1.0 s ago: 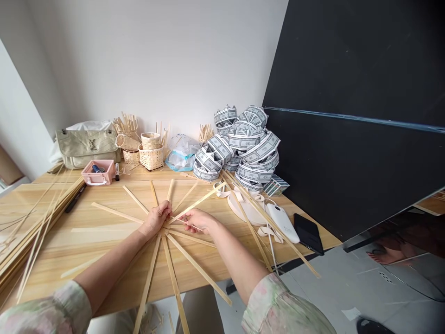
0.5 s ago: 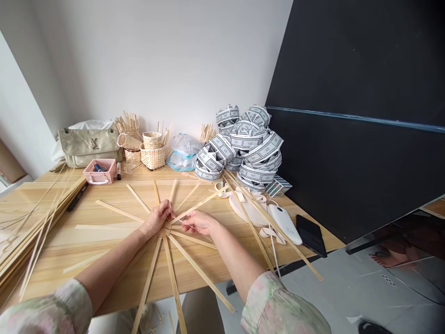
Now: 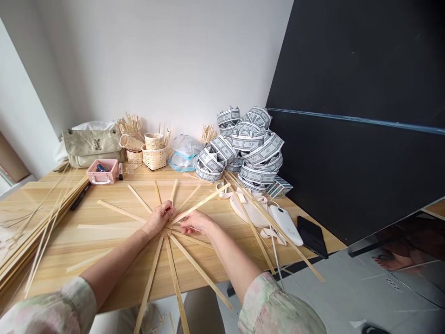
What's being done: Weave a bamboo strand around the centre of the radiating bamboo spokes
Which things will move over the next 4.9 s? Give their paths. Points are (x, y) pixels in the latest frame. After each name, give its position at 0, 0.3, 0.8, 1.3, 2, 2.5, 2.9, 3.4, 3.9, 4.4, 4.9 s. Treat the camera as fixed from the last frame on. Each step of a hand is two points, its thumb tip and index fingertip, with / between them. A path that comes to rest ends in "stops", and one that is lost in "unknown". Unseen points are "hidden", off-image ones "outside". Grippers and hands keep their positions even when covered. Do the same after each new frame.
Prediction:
thin bamboo weaving strand: (193, 232) (189, 233) (182, 232) (178, 230) (187, 237) (201, 244) (202, 243) (202, 244) (197, 240) (246, 282) (225, 280)
left hand: (173, 209)/(170, 214) (174, 211)/(173, 217) (169, 225)/(173, 224) (170, 230)/(172, 224) (171, 228)/(171, 228) (171, 227)/(169, 230) (170, 227)/(168, 231) (170, 226)/(169, 231) (170, 227)/(174, 223) (171, 227)/(173, 225) (171, 227)/(172, 226)
right hand: (182, 226)/(175, 220) (177, 225)/(176, 222) (177, 226)/(176, 224) (179, 227)/(179, 226) (181, 228)/(181, 230) (185, 209)/(184, 212) (187, 226)/(187, 221) (189, 218)/(186, 219) (187, 219)/(185, 221) (188, 234)/(189, 235) (180, 230)/(176, 232)

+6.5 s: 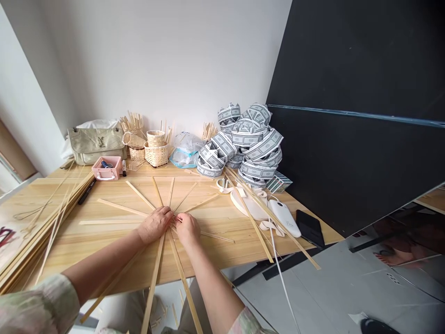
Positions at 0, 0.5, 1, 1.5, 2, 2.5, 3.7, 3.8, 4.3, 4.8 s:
thin bamboo weaving strand: (232, 285) (233, 284) (233, 286) (233, 287) (234, 287) (233, 255) (190, 220) (191, 220) (234, 232) (225, 258)
right hand: (178, 220)/(174, 221) (178, 219)/(174, 222) (177, 219)/(174, 221) (176, 219)/(174, 221) (176, 219)/(174, 221) (188, 226)/(184, 219) (200, 224)/(197, 226) (200, 224)/(197, 227) (208, 232)/(199, 226) (207, 223)/(201, 232)

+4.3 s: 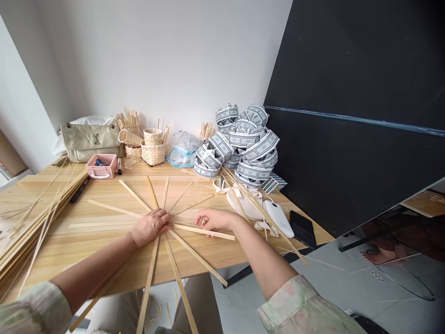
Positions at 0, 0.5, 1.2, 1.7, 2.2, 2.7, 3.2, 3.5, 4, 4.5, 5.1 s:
thin bamboo weaving strand: (229, 233) (220, 259) (192, 235) (186, 277) (148, 276) (190, 270) (170, 270) (171, 277) (177, 274) (177, 274) (173, 269)
left hand: (171, 226)/(167, 223) (171, 225)/(167, 223) (171, 225)/(168, 223) (173, 240)/(166, 224) (169, 228)/(166, 226) (161, 228)/(167, 225) (165, 228)/(171, 226) (168, 225)/(172, 226) (164, 225)/(166, 231) (162, 227)/(164, 233) (159, 227)/(159, 235)
right hand: (203, 232)/(195, 226) (203, 223)/(197, 232) (200, 238)/(199, 242) (172, 252)/(178, 252) (147, 240)/(152, 246) (176, 228)/(175, 226) (174, 226)/(173, 224) (173, 226)/(174, 225) (171, 226)/(173, 223) (171, 226)/(169, 221) (171, 222)/(172, 220)

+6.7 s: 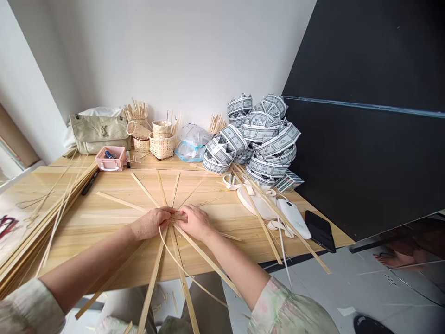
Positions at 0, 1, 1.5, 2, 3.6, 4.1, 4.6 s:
thin bamboo weaving strand: (180, 267) (180, 264) (206, 267) (210, 280) (149, 304) (113, 226) (86, 250)
left hand: (169, 220)/(167, 228) (173, 215)/(170, 222) (173, 231)/(170, 222) (175, 231)/(170, 226) unknown
right hand: (178, 222)/(182, 216) (179, 222)/(172, 216) (178, 220)/(176, 223) (205, 265)/(201, 274) (143, 261)/(131, 243) (181, 223)/(174, 215) (181, 222)/(178, 217)

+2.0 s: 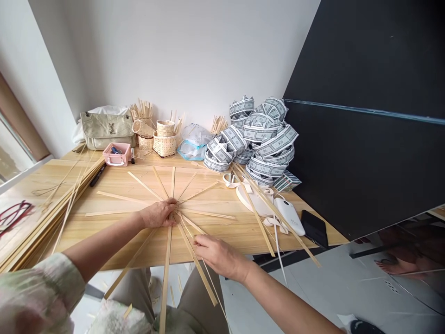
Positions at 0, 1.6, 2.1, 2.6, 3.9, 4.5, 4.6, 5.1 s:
thin bamboo weaving strand: (206, 266) (152, 277) (118, 215) (95, 234) (143, 251) (188, 254) (145, 243) (92, 152)
right hand: (202, 252)/(198, 260) (147, 242)/(136, 226) (181, 215)/(174, 208) (181, 215)/(178, 210) (180, 214)/(178, 209) (182, 211)/(179, 209) (181, 215)/(178, 212) (174, 218)/(173, 216)

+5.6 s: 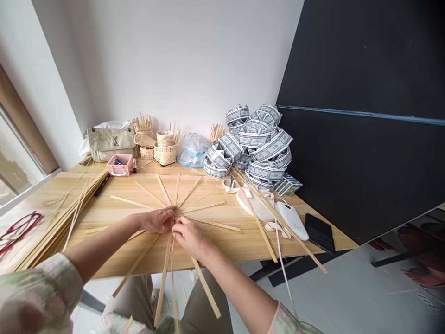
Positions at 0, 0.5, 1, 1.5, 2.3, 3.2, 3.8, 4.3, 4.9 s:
thin bamboo weaving strand: (172, 274) (165, 286) (174, 273) (163, 273) (103, 238) (113, 234) (139, 252) (140, 253) (145, 251)
left hand: (167, 227)/(171, 224) (166, 228)/(169, 226) (167, 230)/(170, 224) (173, 228)/(170, 226) (172, 234)/(173, 228) (168, 228)/(178, 225) (164, 222)/(174, 221) (164, 221)/(175, 221) (166, 218)/(178, 211)
right hand: (175, 232)/(172, 237) (166, 271)/(165, 270) (170, 239)/(171, 246) (173, 239)/(174, 245) (165, 232)/(170, 224) (177, 227)/(172, 226) (182, 222)/(180, 221) (183, 221)/(180, 220) (177, 223)/(177, 219)

